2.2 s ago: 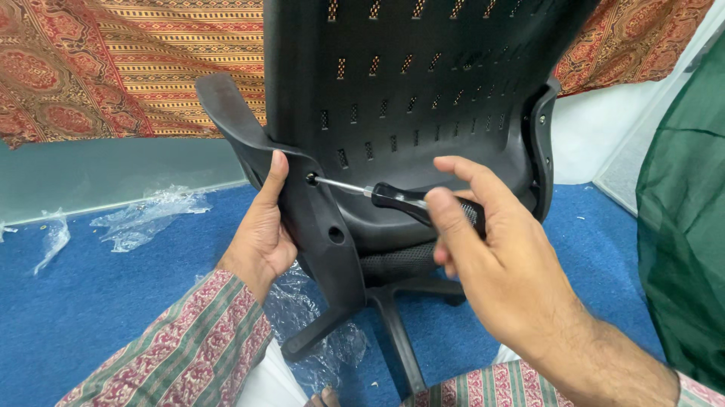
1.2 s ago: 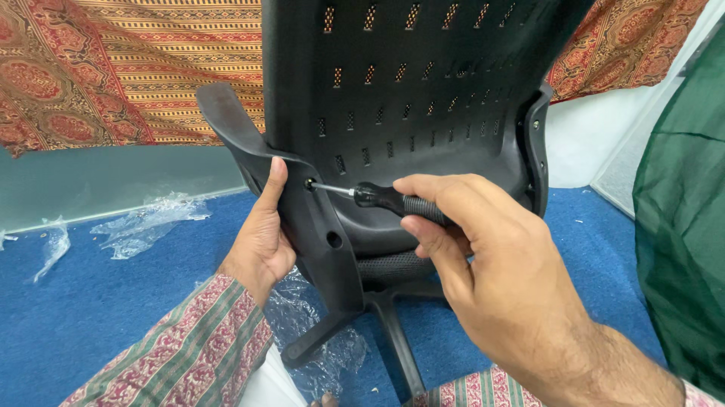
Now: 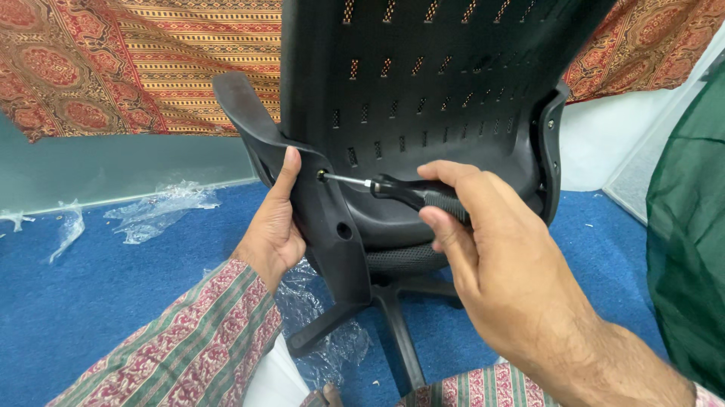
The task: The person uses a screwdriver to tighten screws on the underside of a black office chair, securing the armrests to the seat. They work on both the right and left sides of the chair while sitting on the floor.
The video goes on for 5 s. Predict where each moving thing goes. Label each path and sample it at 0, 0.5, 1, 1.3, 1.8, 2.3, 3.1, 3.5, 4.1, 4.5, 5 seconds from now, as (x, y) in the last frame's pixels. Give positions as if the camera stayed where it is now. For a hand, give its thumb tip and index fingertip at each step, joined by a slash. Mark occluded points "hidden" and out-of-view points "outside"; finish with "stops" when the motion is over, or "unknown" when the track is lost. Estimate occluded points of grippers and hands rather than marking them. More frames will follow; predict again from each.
black-handled screwdriver: (406, 192) (406, 196) (400, 203) (400, 200) (411, 206) (407, 213) (409, 213) (408, 215) (410, 206) (410, 215) (405, 210)
right hand: (423, 213)/(428, 168) (425, 220)/(439, 171) (431, 226)/(449, 171) (409, 231)/(404, 200) (416, 229)/(428, 155) (428, 234)/(445, 183) (425, 242)/(417, 195) (436, 235)/(443, 190) (430, 244)/(418, 212) (419, 252)/(442, 198) (420, 245)/(428, 206)

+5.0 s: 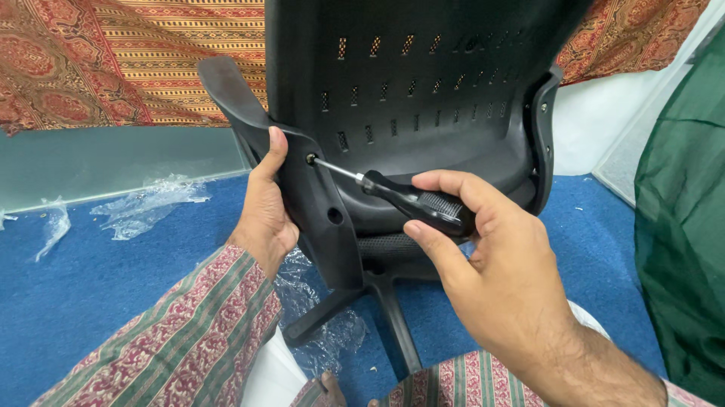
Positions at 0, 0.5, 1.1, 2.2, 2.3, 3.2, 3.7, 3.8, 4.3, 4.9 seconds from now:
right hand: (412, 230)/(420, 190) (412, 224)/(420, 181) (425, 242)/(395, 212) (424, 208)/(431, 176) (419, 207)/(428, 174) (415, 223)/(417, 175) (428, 210)/(431, 162) (419, 223)/(415, 168) (416, 217)/(426, 165) (415, 212)/(415, 177)

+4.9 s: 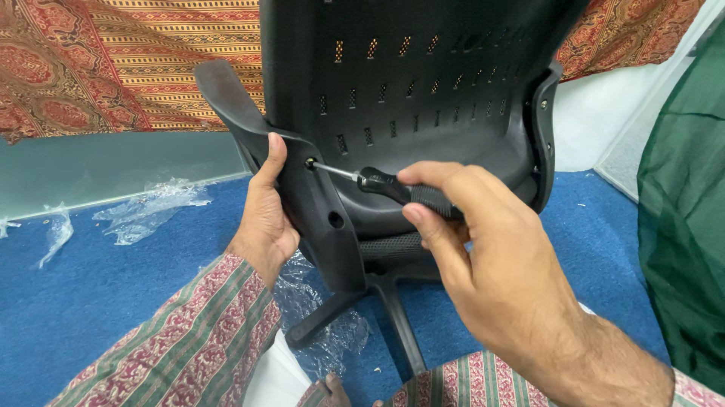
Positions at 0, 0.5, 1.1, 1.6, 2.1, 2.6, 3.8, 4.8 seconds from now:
black-handled screwdriver: (392, 188) (397, 205) (396, 202) (400, 200) (399, 197) (396, 196) (406, 198) (398, 217)
right hand: (414, 216)/(413, 180) (408, 234)/(417, 169) (409, 237)/(417, 193) (408, 228)/(420, 167) (418, 228)/(423, 180) (412, 218)/(411, 183) (416, 227)/(430, 176) (399, 233)/(408, 219)

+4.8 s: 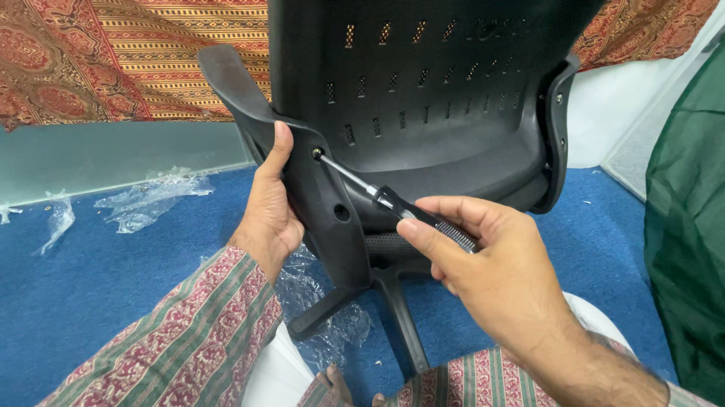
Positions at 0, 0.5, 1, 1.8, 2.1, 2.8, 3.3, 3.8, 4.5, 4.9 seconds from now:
black-handled screwdriver: (406, 211) (408, 201) (411, 194) (411, 193) (403, 195) (391, 200) (397, 197) (403, 196) (401, 195) (409, 192)
right hand: (407, 229)/(415, 214) (455, 195)/(415, 190) (449, 200)/(424, 193) (433, 220)/(429, 190) (434, 225)/(421, 194) (406, 249)/(405, 191) (413, 238)/(424, 187) (425, 236)/(418, 181) (416, 231)/(427, 171) (431, 232)/(413, 189)

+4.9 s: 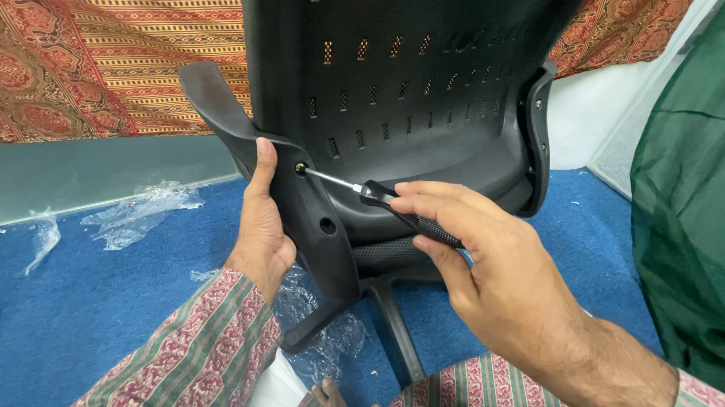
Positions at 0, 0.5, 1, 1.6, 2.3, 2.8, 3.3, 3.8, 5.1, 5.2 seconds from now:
black-handled screwdriver: (394, 205) (395, 212) (395, 210) (403, 209) (392, 212) (389, 208) (381, 191) (366, 196) (371, 189) (369, 187)
left hand: (261, 140)/(302, 151) (259, 139)/(300, 146) (261, 139)/(304, 148) (269, 144)/(308, 156) (261, 146)/(302, 156) (260, 148)/(303, 157) (264, 145)/(305, 156) (267, 147)/(306, 163) (362, 168)/(374, 197) (359, 166)/(370, 191)
right hand: (417, 244)/(397, 202) (402, 221)/(410, 180) (416, 249)/(406, 198) (424, 235)/(428, 190) (435, 234)/(440, 200) (415, 243)/(406, 196) (403, 229)/(429, 172) (402, 240)/(392, 187) (400, 229)/(403, 227) (391, 222)/(388, 197)

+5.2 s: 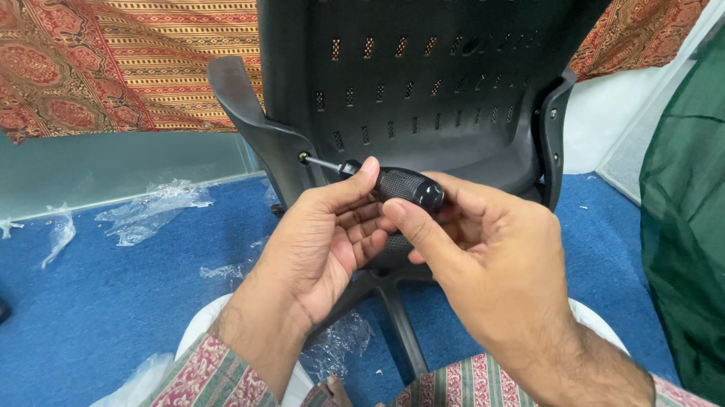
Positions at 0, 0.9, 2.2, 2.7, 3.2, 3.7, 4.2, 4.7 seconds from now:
black-handled screwdriver: (378, 181) (365, 174) (359, 177) (371, 177) (372, 184) (379, 178) (390, 180) (387, 201)
left hand: (369, 160)/(380, 185) (272, 147)/(297, 163) (272, 147)/(296, 165) (274, 148)/(298, 165) (270, 149)/(293, 167) (273, 149)/(296, 167) (276, 150)/(295, 170) (297, 153)/(309, 165)
right hand: (398, 213)/(397, 191) (378, 210)/(383, 158) (392, 222)/(393, 161) (383, 219)/(390, 169) (398, 227)/(396, 186) (417, 215)/(422, 137) (415, 201)/(415, 176) (389, 233)/(396, 177)

